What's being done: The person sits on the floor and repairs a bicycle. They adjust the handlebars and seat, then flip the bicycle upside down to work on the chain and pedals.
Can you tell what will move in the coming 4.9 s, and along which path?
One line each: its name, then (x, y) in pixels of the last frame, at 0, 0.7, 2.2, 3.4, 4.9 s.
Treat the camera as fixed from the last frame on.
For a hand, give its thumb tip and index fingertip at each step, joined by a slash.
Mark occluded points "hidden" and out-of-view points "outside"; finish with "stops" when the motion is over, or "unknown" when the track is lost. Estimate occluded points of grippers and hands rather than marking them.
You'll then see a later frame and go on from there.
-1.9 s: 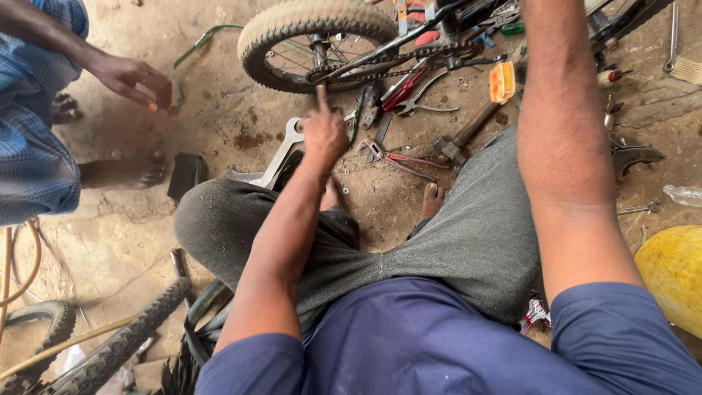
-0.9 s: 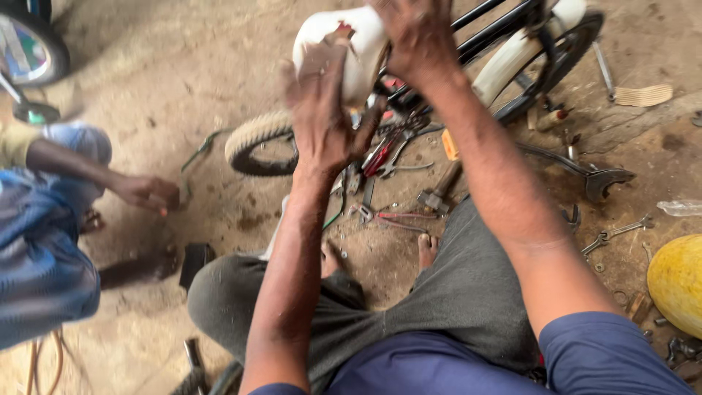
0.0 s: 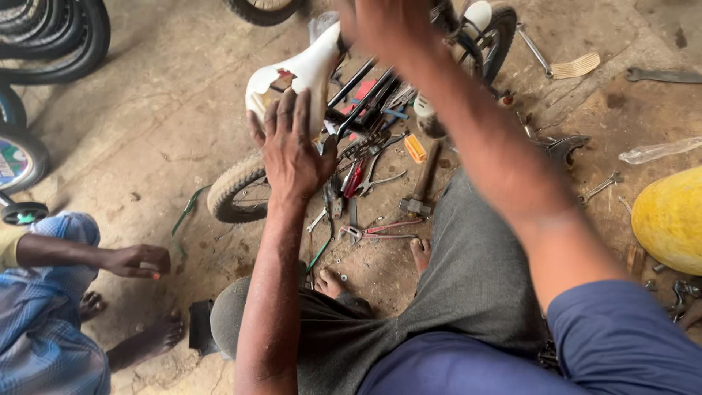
small black child's bicycle with white seat and orange pedals: (378, 104) (368, 116) (356, 133) (350, 137) (329, 151)
left hand: (328, 141)/(302, 89) (295, 120)/(277, 83) (308, 116)/(298, 101) (273, 114)/(280, 114) (339, 161)/(327, 147)
right hand: (334, 28)/(335, 4) (382, 93)/(394, 82) (369, 79)/(374, 76) (347, 106)/(354, 103) (339, 145)/(338, 134)

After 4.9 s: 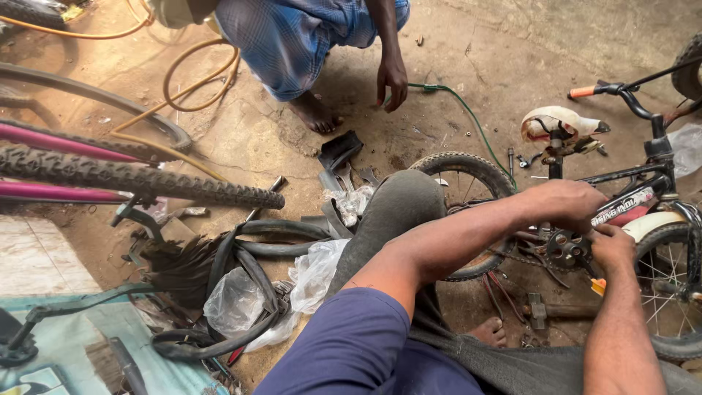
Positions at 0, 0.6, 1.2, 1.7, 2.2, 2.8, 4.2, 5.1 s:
small black child's bicycle with white seat and orange pedals: (581, 219) (577, 231) (582, 254) (608, 294) (593, 273) (566, 263) (625, 276) (645, 213)
left hand: (593, 238)/(601, 220) (525, 237)/(521, 227) (523, 251)/(517, 229) (556, 263)/(555, 253) (607, 237)/(598, 228) (591, 232)/(576, 217) (650, 226)/(659, 214) (584, 174)/(588, 178)
right hand: (583, 226)/(593, 221) (561, 211)/(574, 212) (536, 222)/(548, 215) (608, 329)/(621, 325) (514, 295)/(504, 311) (558, 311)/(537, 301) (624, 328)/(616, 310) (675, 246)/outside

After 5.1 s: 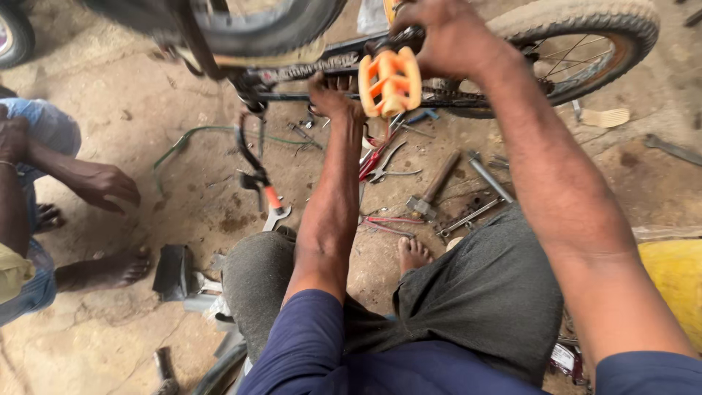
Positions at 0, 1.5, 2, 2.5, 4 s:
small black child's bicycle with white seat and orange pedals: (367, 60) (351, 91) (336, 107) (345, 121) (349, 116)
left hand: (319, 74)/(324, 73) (273, 114)/(275, 119) unknown
right hand: (395, 68)/(398, 29) (415, 106)/(414, 55) (400, 110)/(399, 80) (393, 64)/(394, 53) (321, 107)/(324, 83)

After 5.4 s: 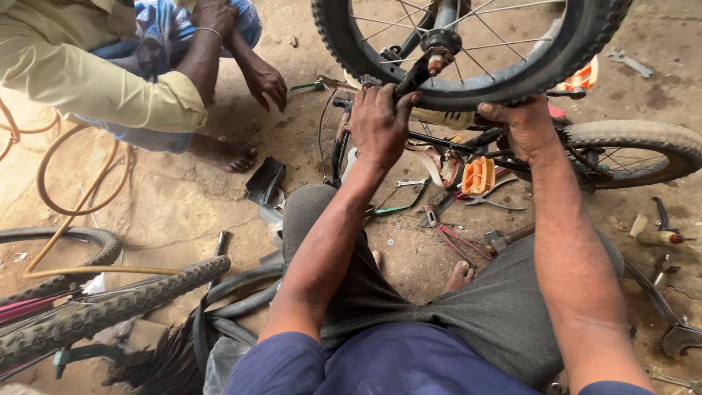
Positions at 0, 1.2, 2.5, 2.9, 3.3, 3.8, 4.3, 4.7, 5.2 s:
small black child's bicycle with white seat and orange pedals: (472, 132) (479, 128) (475, 133) (469, 128) (463, 129) (479, 127) (486, 123) (488, 129) (486, 118)
left hand: (411, 94)/(395, 92) (373, 86)/(366, 72) (405, 115)/(370, 88) (302, 89)/(312, 91) (341, 93)/(340, 84) (321, 87)/(326, 88) (314, 85)/(325, 86) (318, 52)/(324, 41) (360, 68)/(349, 43)
right hand: (481, 109)/(488, 90) (451, 119)/(455, 97) (448, 123)/(449, 105) (452, 115)/(457, 99) (534, 84)/(571, 52) (572, 59)/(598, 29) (639, 70)/(655, 29) (612, 72)/(608, 55) (597, 79)/(601, 49)

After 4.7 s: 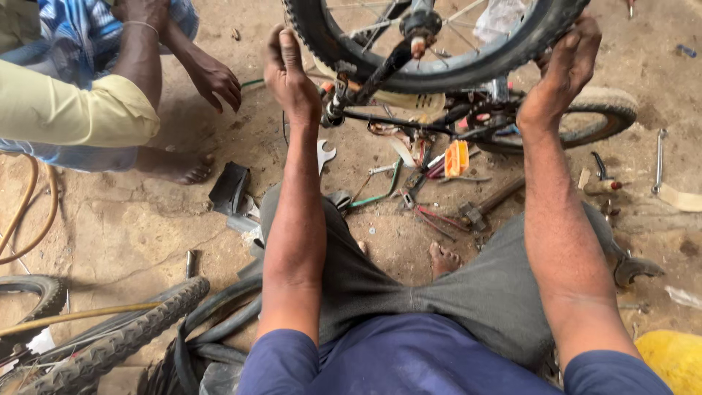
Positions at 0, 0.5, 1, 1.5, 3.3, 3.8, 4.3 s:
small black child's bicycle with white seat and orange pedals: (461, 108) (459, 97) (456, 99) (461, 96) (442, 135) hidden hidden
left hand: (282, 42)/(285, 30) (329, 56)/(311, 32) (311, 46)/(301, 27) (280, 21)/(286, 6) (317, 29)/(297, 30) unknown
right hand: (568, 44)/(560, 28) (559, 49)/(558, 22) (510, 57)/(511, 52) (504, 67)/(522, 33) unknown

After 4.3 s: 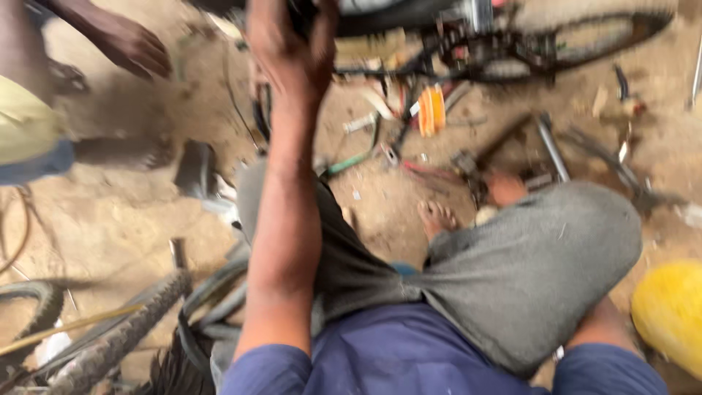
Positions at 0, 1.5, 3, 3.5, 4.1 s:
small dark metal tool: hidden (495, 106) hidden hidden (497, 45)
right hand: (501, 143)/(502, 137) (499, 117)/(496, 111) (335, 143)/(323, 112) (351, 128)/(337, 102) (484, 60)/(500, 47)

